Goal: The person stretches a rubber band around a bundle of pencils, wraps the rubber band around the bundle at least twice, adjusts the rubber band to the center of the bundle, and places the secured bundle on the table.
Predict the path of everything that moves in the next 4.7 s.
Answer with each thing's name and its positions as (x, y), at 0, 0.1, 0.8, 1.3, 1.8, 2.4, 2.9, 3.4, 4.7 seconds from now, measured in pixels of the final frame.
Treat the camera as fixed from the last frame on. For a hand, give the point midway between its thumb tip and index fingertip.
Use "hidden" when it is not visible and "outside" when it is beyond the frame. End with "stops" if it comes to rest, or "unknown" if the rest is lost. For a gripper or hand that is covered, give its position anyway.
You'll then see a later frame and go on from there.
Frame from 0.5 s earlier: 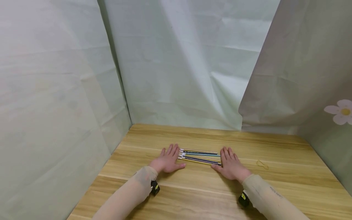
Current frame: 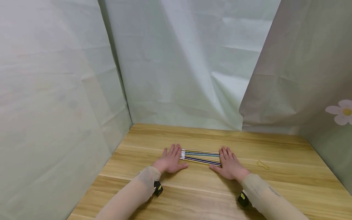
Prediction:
left hand: (179, 156) (178, 156) (181, 156) (181, 157) (180, 157) (182, 154) (191, 150) (195, 157) (193, 160)
right hand: (209, 158) (211, 158) (210, 156) (209, 157) (209, 157) (211, 156) (203, 155) (198, 158) (198, 161)

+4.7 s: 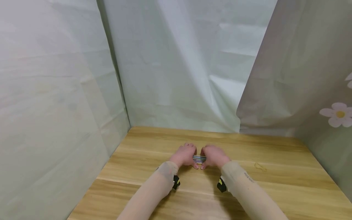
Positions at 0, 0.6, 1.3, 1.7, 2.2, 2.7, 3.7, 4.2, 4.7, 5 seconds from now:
bundle of pencils: (200, 159) (200, 160) (199, 160) (200, 160) (199, 159) (200, 159) (201, 156) (200, 153) (198, 151) (195, 149)
left hand: (191, 162) (191, 165) (191, 165) (191, 164) (191, 165) (191, 165) (192, 158) (192, 156) (189, 154) (186, 152)
right hand: (197, 163) (197, 165) (197, 165) (197, 165) (198, 166) (198, 166) (199, 159) (198, 156) (201, 154) (208, 151)

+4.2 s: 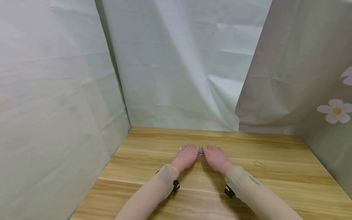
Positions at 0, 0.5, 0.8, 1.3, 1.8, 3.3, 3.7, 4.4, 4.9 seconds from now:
bundle of pencils: (200, 152) (197, 150) (195, 148) stops
left hand: (192, 155) (189, 153) (186, 151) stops
right hand: (198, 155) (201, 153) (208, 150) (207, 151) (205, 151) (203, 152) (202, 150) (201, 149) (206, 149)

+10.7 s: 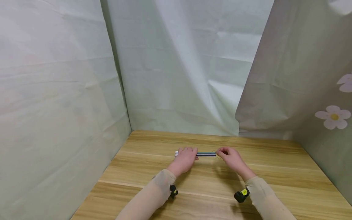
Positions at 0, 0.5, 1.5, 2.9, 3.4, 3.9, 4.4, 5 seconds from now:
bundle of pencils: (197, 154) (197, 154) (196, 153) (197, 150) (201, 151) (202, 151) (192, 144) (193, 145)
yellow rubber band: (216, 154) (214, 155) (213, 156) (210, 151) (209, 152) (207, 156) (201, 148) (200, 147)
left hand: (191, 158) (190, 157) (189, 156) (192, 154) (196, 156) (197, 156) (187, 150) (187, 150)
right hand: (211, 153) (210, 152) (207, 154) (204, 155) (203, 155) (200, 162) (196, 165) (194, 153)

